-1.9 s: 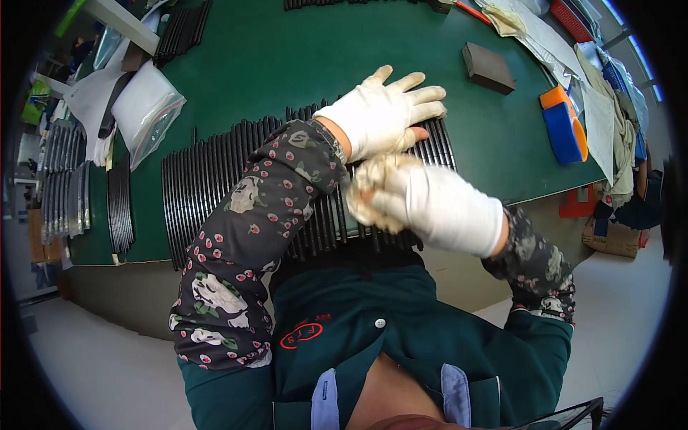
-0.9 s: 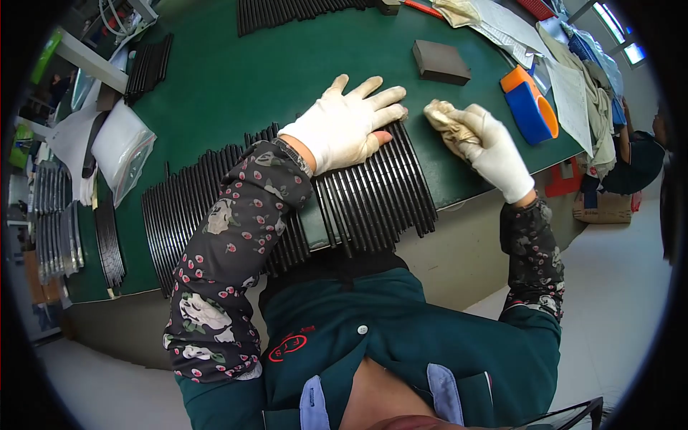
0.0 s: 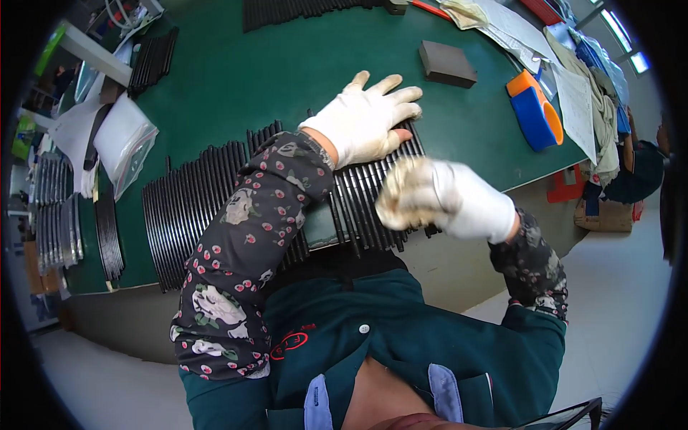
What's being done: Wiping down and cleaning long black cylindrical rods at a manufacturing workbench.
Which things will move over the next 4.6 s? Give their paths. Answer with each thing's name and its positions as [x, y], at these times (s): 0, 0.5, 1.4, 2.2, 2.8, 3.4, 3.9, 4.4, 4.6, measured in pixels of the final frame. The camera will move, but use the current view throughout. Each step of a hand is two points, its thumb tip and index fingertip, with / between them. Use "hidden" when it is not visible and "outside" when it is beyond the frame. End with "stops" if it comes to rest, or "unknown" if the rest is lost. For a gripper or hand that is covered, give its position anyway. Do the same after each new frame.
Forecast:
stained beige wiping cloth: [403, 193] [393, 259] [339, 157] [352, 191] [465, 123] [467, 120] [445, 229] [485, 147] [481, 142]
small batch of black rods: [374, 181] [374, 181] [385, 184] [381, 168] [391, 177] [409, 178] [407, 177] [415, 181] [430, 189]
left hand: [404, 135]/[414, 112] [411, 134]/[416, 109] [361, 131]/[374, 92] [360, 132]/[375, 95] [358, 147]/[381, 103] [411, 170]/[435, 132] [419, 161]/[439, 136] [422, 163]/[442, 134] [442, 159]/[441, 123]
right hand: [423, 225]/[400, 213] [413, 263]/[387, 265] [361, 182]/[334, 165] [371, 219]/[342, 216] [480, 121]/[462, 99] [481, 116]/[464, 93] [452, 247]/[443, 232] [510, 158]/[487, 122] [491, 148]/[484, 119]

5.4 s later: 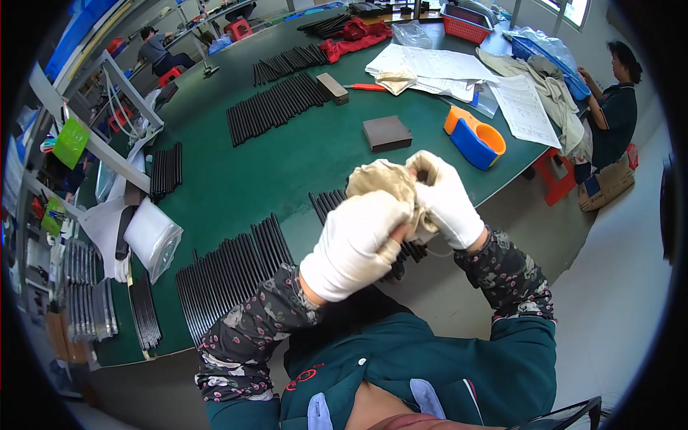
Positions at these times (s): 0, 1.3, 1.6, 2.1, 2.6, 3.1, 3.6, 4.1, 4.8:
stained beige wiping cloth: [389, 191] [369, 193] [389, 196] [394, 198] [406, 219] [437, 265] [432, 266] [400, 284] [389, 313]
small batch of black rods: [360, 236] [360, 236] [360, 236] [360, 236] [370, 242] [374, 239] [376, 236] stops
left hand: [402, 227]/[404, 215] [361, 201]/[341, 193] [360, 201]/[345, 179] [386, 216]/[378, 182] [386, 204]/[397, 187] [389, 205]/[401, 188] [390, 203]/[400, 184] [372, 198]/[384, 174] [374, 197]/[387, 174]
right hand: [399, 185]/[404, 179] [395, 202]/[407, 159] [396, 203]/[388, 175] [409, 194]/[396, 162] [415, 238]/[409, 225] [448, 279]/[423, 266] [447, 285]/[422, 267] [422, 296]/[383, 285] [405, 318]/[376, 316]

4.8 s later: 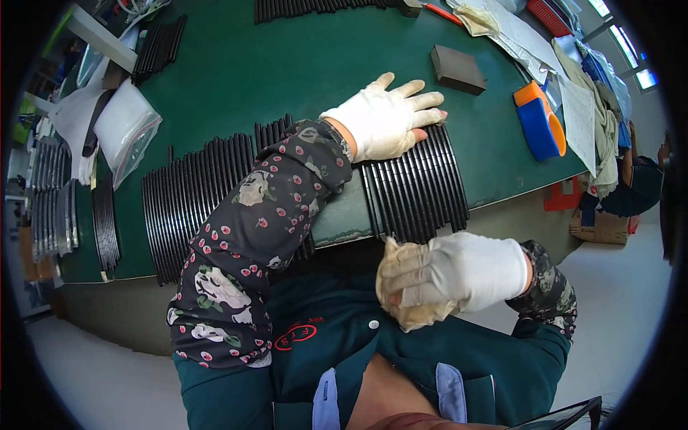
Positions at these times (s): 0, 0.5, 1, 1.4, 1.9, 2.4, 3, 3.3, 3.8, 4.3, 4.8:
stained beige wiping cloth: [409, 285] [409, 179] [427, 265] [446, 283] [485, 265] [417, 262] [464, 230] [458, 187] [476, 230] [494, 228] [449, 244]
right hand: [423, 294]/[396, 286] [424, 220]/[401, 195] [438, 288]/[413, 272] [464, 294]/[435, 279] [492, 283]/[473, 271] [426, 267]/[401, 253] [468, 257]/[449, 243] [476, 215]/[465, 188] [483, 245]/[468, 230] [504, 247]/[489, 219] [466, 262]/[437, 241]

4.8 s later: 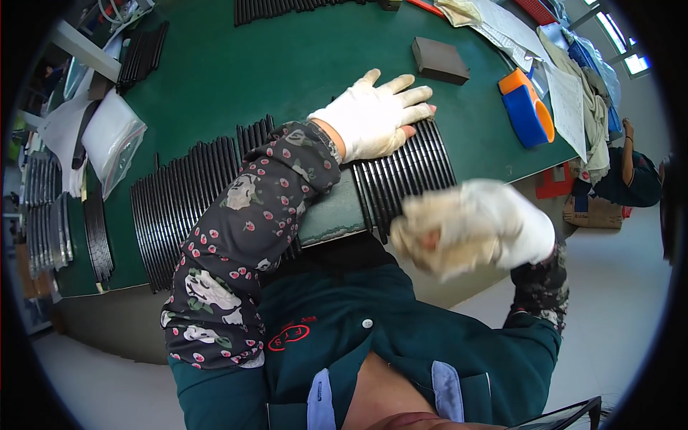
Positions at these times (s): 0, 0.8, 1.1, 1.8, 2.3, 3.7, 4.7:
stained beige wiping cloth: [439, 236] [420, 277] [390, 258] [426, 223] [301, 187] [345, 204] [257, 272]
small batch of black rods: [402, 172] [405, 174] [410, 170] [390, 151] stops
large batch of black rods: [202, 193] [202, 193] [202, 193] [202, 193] [212, 211] [185, 231] [207, 217]
left hand: [405, 129]/[428, 106] [412, 129]/[433, 108] [416, 132]/[435, 109] [350, 103]/[376, 64] [317, 140]/[334, 104] [228, 163]/[225, 91] [279, 147]/[295, 107]
right hand: [458, 254]/[426, 233] [437, 283]/[414, 280] [408, 279]/[390, 273] [487, 264]/[439, 219] [337, 216]/[294, 194] [398, 243]/[361, 187] [295, 295]/[249, 297]

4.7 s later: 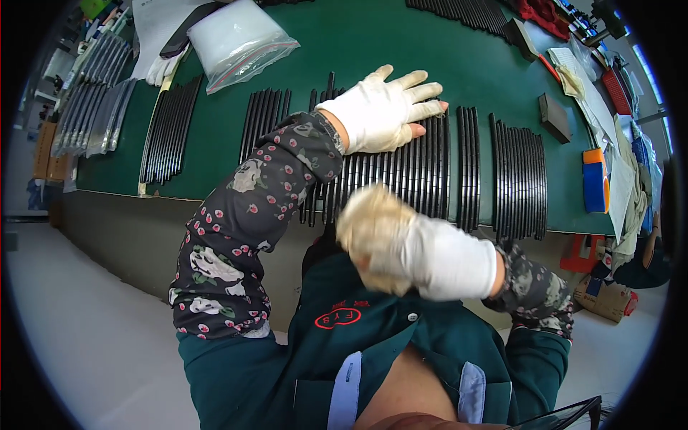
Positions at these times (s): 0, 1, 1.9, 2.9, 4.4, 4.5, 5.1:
stained beige wiping cloth: [374, 236] [449, 206] [349, 263] [379, 211] [271, 230] [266, 201] [338, 283]
large batch of black rods: [355, 163] [342, 159] [353, 162] [334, 163] [342, 156] [344, 157] [350, 159]
left hand: [413, 130]/[439, 103] [360, 129]/[377, 87] [369, 115]/[385, 81] [336, 91]/[357, 48] [326, 110]/[345, 82] [326, 110]/[346, 81] unknown
right hand: [400, 270]/[361, 260] [515, 231]/[454, 192] [379, 282]/[339, 273] [429, 264]/[384, 213] [297, 247]/[270, 242] [289, 218]/[258, 203] [362, 303]/[319, 305]

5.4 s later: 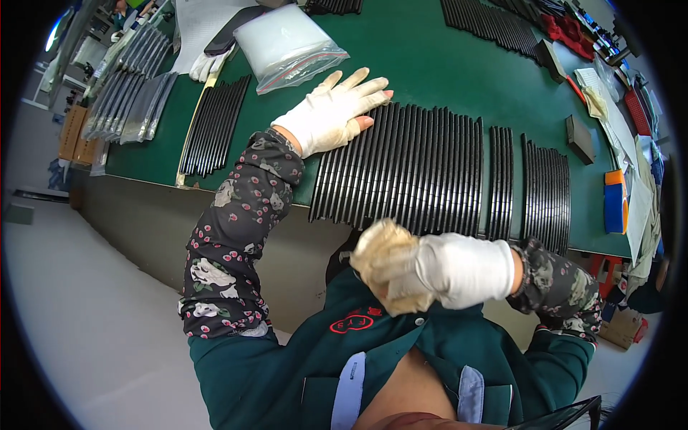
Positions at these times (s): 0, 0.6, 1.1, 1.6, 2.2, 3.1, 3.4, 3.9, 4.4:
stained beige wiping cloth: [387, 267] [474, 168] [391, 186] [376, 276] [522, 172] [416, 282] [426, 292] [551, 163] [467, 229]
large batch of black rods: [398, 169] [392, 175] [389, 173] [394, 173] [395, 176] [395, 178] [395, 174] [414, 168] [405, 174]
left hand: [366, 122]/[388, 94] [394, 171]/[407, 121] [388, 159]/[414, 125] [391, 157]/[420, 125] [435, 173]/[459, 143] [440, 157]/[468, 130] [439, 157]/[470, 130] [490, 201]/[514, 174] [466, 160]/[490, 135]
right hand: [428, 296]/[391, 292] [501, 194]/[473, 158] [412, 238]/[382, 222] [397, 292]/[367, 280] [563, 192]/[529, 155] [440, 299]/[408, 291] [449, 303]/[431, 300] [592, 190]/[573, 147] [483, 259]/[470, 256]

